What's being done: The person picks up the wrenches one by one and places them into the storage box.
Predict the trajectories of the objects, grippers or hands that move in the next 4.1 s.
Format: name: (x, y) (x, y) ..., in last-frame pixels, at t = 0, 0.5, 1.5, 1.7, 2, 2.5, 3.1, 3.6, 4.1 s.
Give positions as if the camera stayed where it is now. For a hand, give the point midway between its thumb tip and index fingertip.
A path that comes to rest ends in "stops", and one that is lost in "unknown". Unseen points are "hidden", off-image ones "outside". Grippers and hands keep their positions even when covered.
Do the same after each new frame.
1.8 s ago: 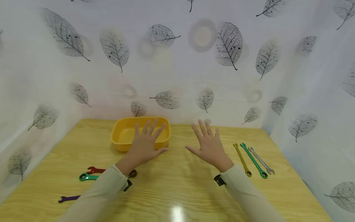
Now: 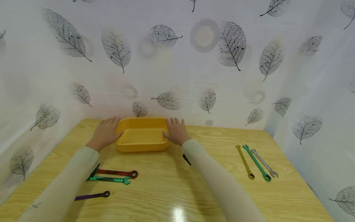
yellow plastic storage box: (142, 134) (142, 134) (143, 134) (143, 134) (143, 134) (145, 135) (155, 139) (164, 144) (172, 149)
left hand: (121, 125) (116, 126) (115, 130) (115, 130) (115, 131) (116, 133) (125, 137) (133, 141) (141, 143)
right hand: (164, 126) (167, 126) (171, 129) (171, 130) (171, 130) (174, 131) (184, 134) (194, 139) (203, 145)

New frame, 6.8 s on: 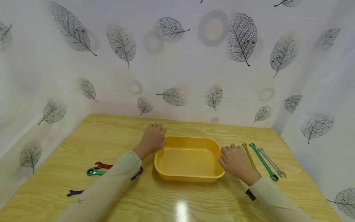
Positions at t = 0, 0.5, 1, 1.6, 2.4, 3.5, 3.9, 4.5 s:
gold wrench: (251, 160) (251, 160) (251, 160) (251, 160) (251, 160) (248, 160) (248, 160) (244, 160)
right hand: (223, 158) (223, 157) (222, 154) (239, 149) (247, 150) (247, 153) (245, 153) (240, 155)

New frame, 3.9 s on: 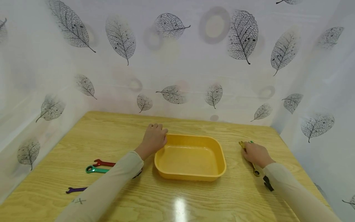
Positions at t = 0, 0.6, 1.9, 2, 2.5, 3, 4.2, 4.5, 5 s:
gold wrench: (249, 158) (245, 158) (243, 157) (243, 157) (244, 157) (245, 159) (245, 157) (245, 155) (245, 152)
right hand: (245, 152) (240, 153) (242, 160) (243, 160) (246, 162) (246, 161) (245, 159) (245, 159) (246, 156)

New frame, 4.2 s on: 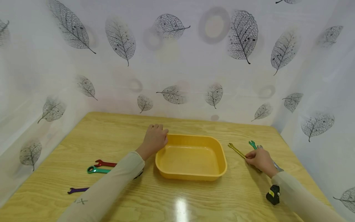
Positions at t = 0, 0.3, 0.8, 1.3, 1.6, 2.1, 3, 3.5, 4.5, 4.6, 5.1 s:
gold wrench: (245, 157) (244, 156) (245, 153) (244, 144) (240, 140) (222, 137) (196, 141) (190, 144) (187, 145) stops
right hand: (246, 159) (246, 159) (246, 155) (246, 147) (242, 143) (224, 140) (198, 142) (191, 145) stops

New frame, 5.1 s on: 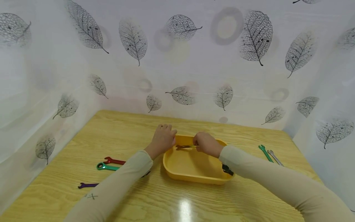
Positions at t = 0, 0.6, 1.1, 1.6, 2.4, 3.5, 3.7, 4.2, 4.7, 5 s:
right hand: (198, 146) (199, 146) (198, 146) (197, 147) (196, 148) (198, 150) (201, 147) (211, 145) (239, 142) (257, 144)

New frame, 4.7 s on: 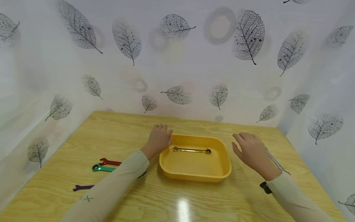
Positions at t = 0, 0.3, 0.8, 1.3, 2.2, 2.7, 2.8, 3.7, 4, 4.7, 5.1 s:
silver wrench: (276, 162) (276, 162) (276, 162) (276, 162) (276, 162) (268, 158) (268, 157) (270, 158) (271, 158) (274, 159) (274, 156)
right hand: (234, 140) (251, 141) (266, 147) (274, 152) (272, 159) (271, 162) (271, 162) (274, 161) stops

